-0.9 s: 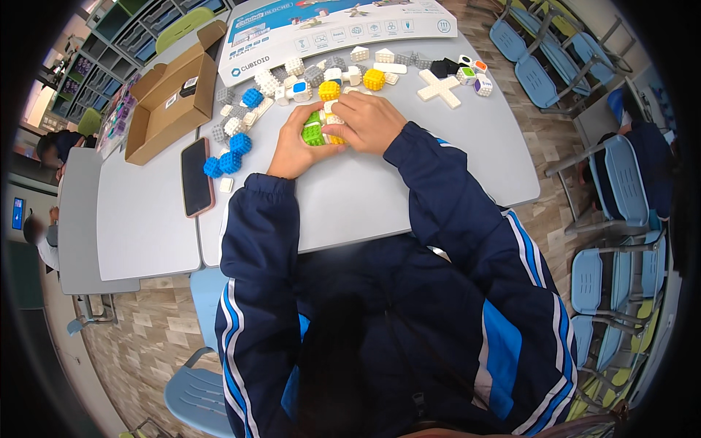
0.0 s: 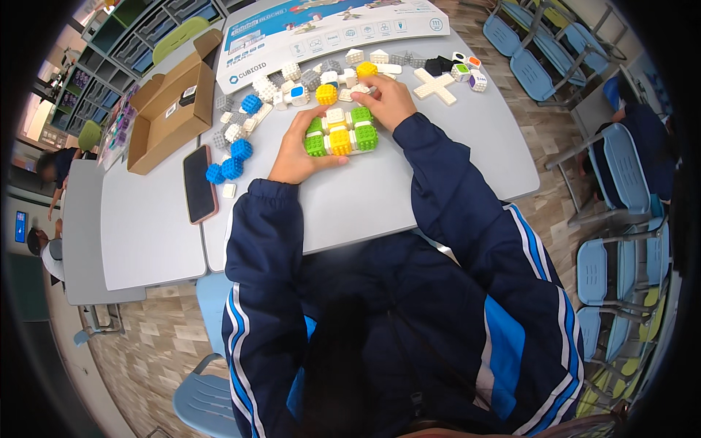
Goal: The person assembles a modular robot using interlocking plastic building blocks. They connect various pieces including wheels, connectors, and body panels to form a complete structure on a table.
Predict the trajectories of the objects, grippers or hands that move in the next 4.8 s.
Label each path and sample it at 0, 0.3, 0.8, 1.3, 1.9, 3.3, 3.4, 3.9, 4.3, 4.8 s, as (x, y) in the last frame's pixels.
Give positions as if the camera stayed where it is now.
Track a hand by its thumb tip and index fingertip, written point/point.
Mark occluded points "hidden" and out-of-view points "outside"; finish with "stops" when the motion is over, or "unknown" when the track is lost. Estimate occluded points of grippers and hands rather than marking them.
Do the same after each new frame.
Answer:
green, yellow and white block assembly: (341, 131) (342, 135) (343, 140) (343, 132) (333, 123) (324, 135) (319, 126) (301, 137) (315, 143) (329, 153)
small white square connector: (335, 116) (337, 116) (339, 120) (363, 96) hidden (366, 96) stops
left hand: (345, 162)/(328, 107) (345, 163)/(319, 100) (346, 167)/(332, 110) (333, 156)/(330, 113) (329, 146)/(313, 106) (283, 125)/(294, 121) (280, 125)/(278, 113) (258, 121)/(289, 106) (278, 117)/(313, 106) (289, 124)/(323, 112)
right hand: (350, 94)/(361, 83) (335, 121)/(337, 97) (336, 128)/(342, 117) (360, 85)/(368, 89) (357, 71)/(336, 97) (330, 102)/(331, 111) (329, 104)/(329, 100) (313, 155)/(313, 125) (305, 147)/(320, 121) (312, 126)/(333, 130)

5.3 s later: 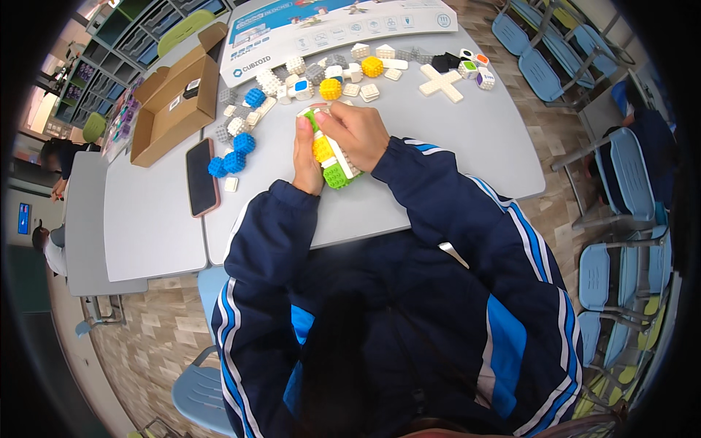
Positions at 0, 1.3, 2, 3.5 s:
left hand: (293, 120)/(330, 111) (301, 106)/(351, 115) (300, 105)/(349, 118) (297, 115)/(349, 118)
right hand: (319, 119)/(330, 126) (333, 109)/(331, 121) (332, 103)/(334, 118) (340, 90)/(334, 96)

